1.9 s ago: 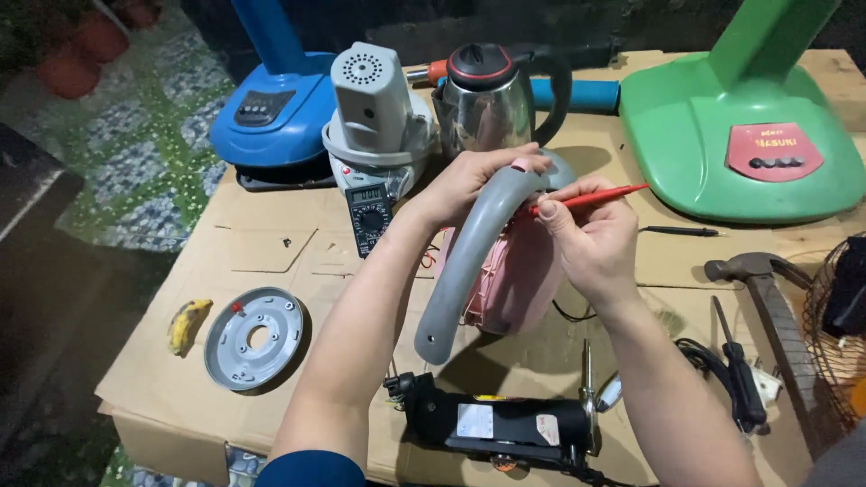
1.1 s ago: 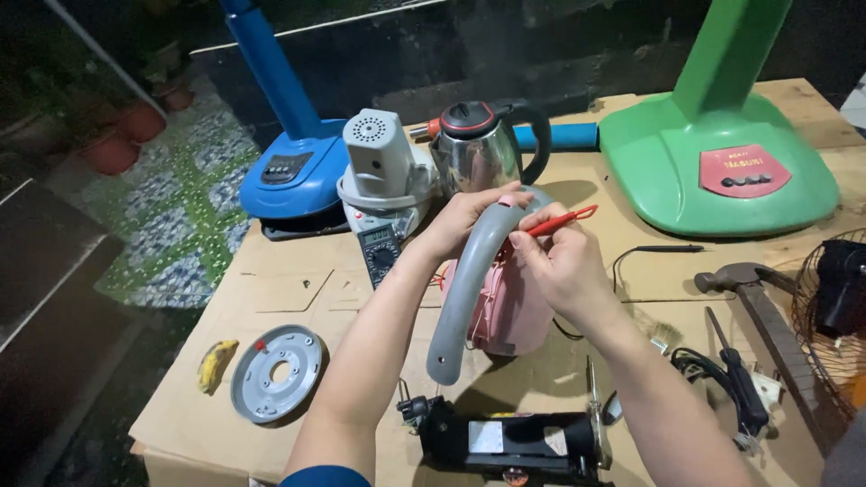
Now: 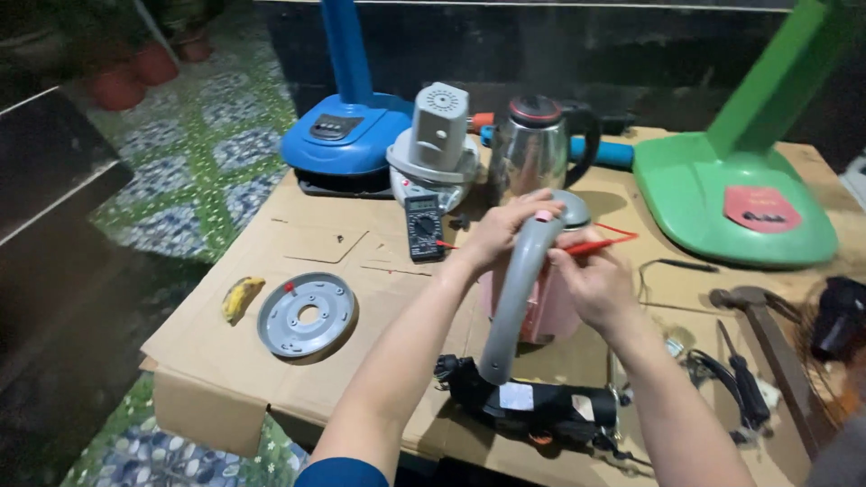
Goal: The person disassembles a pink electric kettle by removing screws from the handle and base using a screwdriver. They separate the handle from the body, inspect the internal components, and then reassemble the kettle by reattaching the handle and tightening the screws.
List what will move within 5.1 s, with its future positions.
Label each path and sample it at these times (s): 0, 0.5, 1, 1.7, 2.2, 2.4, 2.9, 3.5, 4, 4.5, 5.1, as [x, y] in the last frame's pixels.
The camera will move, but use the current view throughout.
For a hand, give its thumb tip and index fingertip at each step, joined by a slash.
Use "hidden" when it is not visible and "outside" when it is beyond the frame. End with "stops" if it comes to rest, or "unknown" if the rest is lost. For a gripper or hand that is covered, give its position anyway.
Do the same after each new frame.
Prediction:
red multimeter probe: [587, 248] [599, 222] [603, 217] [611, 211] [608, 207] [611, 205] [619, 205] [619, 211] stops
pink electric kettle with grey handle: [533, 281] [537, 268] [538, 265] [541, 261] [540, 259] [541, 257] [546, 255] [546, 263] stops
left hand: [546, 225]/[560, 211] [540, 204]/[561, 187] [549, 203]/[564, 188] [549, 197]/[569, 182] [551, 197]/[566, 182] [554, 195]/[568, 180] [563, 193]/[575, 182] [563, 201]/[576, 190] stops
right hand: [551, 248]/[558, 246] [563, 223]/[568, 222] [569, 219]/[570, 218] [574, 211]/[580, 212] [576, 210]/[576, 209] [578, 207]/[579, 209] [586, 207]/[588, 211] [584, 214]/[588, 216] stops

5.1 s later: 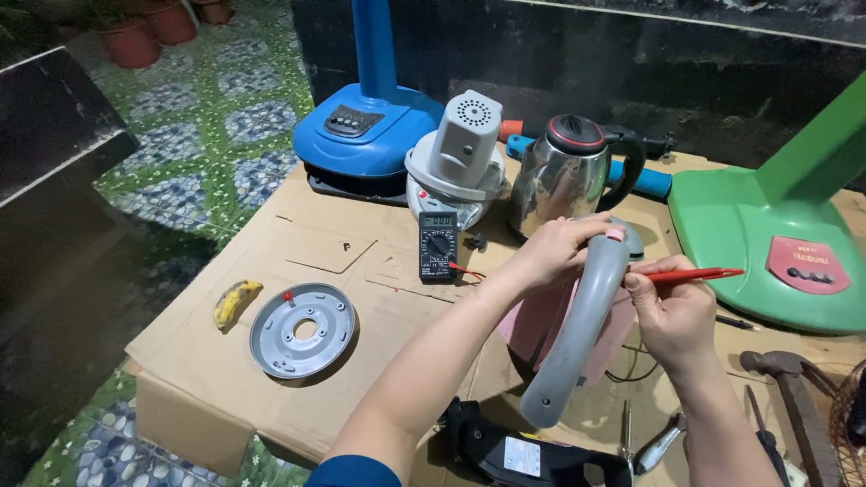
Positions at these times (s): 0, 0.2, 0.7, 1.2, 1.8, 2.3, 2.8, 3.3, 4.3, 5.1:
left hand: [606, 249]/[622, 235] [607, 250]/[623, 235] [607, 252]/[624, 236] [609, 253]/[625, 238] [610, 255]/[626, 237] [611, 255]/[627, 238] [614, 256]/[628, 239] [613, 257]/[628, 240] [614, 263]/[627, 242] [615, 266]/[629, 246]
right hand: [634, 273]/[638, 274] [635, 273]/[639, 274] [635, 274]/[639, 276] [637, 276]/[641, 278] [638, 278]/[640, 281] [639, 280]/[643, 281] [640, 280]/[644, 282] [641, 282]/[644, 284] [642, 284]/[642, 287] [643, 287]/[640, 293]

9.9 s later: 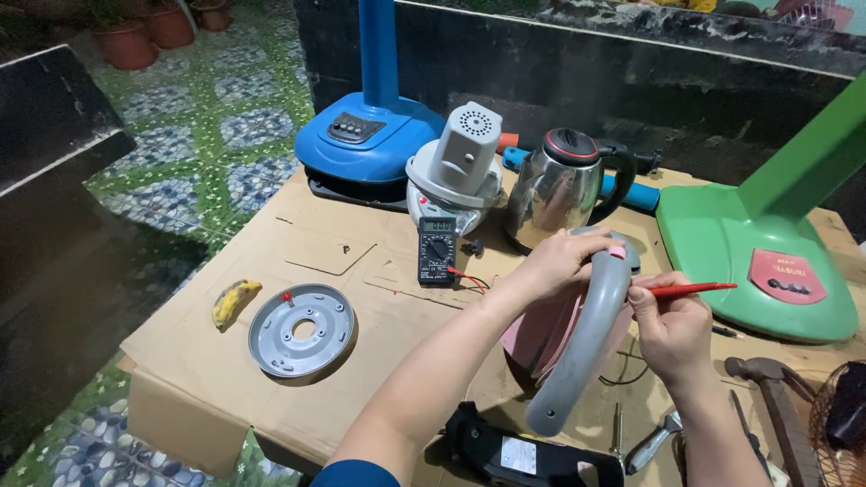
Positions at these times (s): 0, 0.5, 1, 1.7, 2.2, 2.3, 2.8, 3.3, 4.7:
red multimeter probe: [674, 289] [675, 289] [659, 293] [622, 289] [635, 291] [639, 292] [645, 294] [644, 295] [626, 289]
pink electric kettle with grey handle: [576, 323] [577, 323] [568, 322] [555, 316] [559, 316] [562, 317] [565, 318] [563, 319] [558, 312]
left hand: [608, 266]/[621, 248] [609, 266]/[622, 248] [592, 261]/[612, 246] [578, 250]/[601, 248] [581, 254]/[604, 246] [582, 255]/[606, 243] [585, 257]/[611, 244] [584, 257]/[607, 247] [577, 250]/[604, 248]
right hand: [637, 286]/[638, 289] [638, 286]/[639, 290] [617, 286]/[623, 291] [583, 284]/[589, 288] [596, 285]/[601, 289] [598, 285]/[603, 288] [603, 286]/[607, 289] [602, 288]/[608, 291] [588, 283]/[588, 288]

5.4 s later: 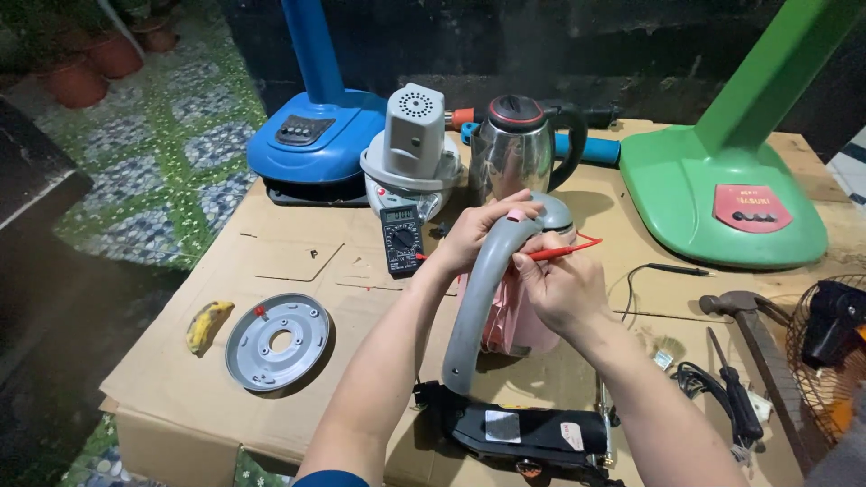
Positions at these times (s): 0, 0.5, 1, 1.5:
red multimeter probe: [547, 253] [585, 291] [591, 374] [657, 371]
pink electric kettle with grey handle: [509, 284] [513, 291] [519, 300] [526, 294]
left hand: [520, 219]/[538, 215] [514, 246]/[534, 239] [509, 269]/[526, 254] [510, 264]/[524, 258]
right hand: [513, 253]/[524, 251] [543, 294]/[544, 304] [574, 385]/[572, 390] [652, 396]/[644, 395]

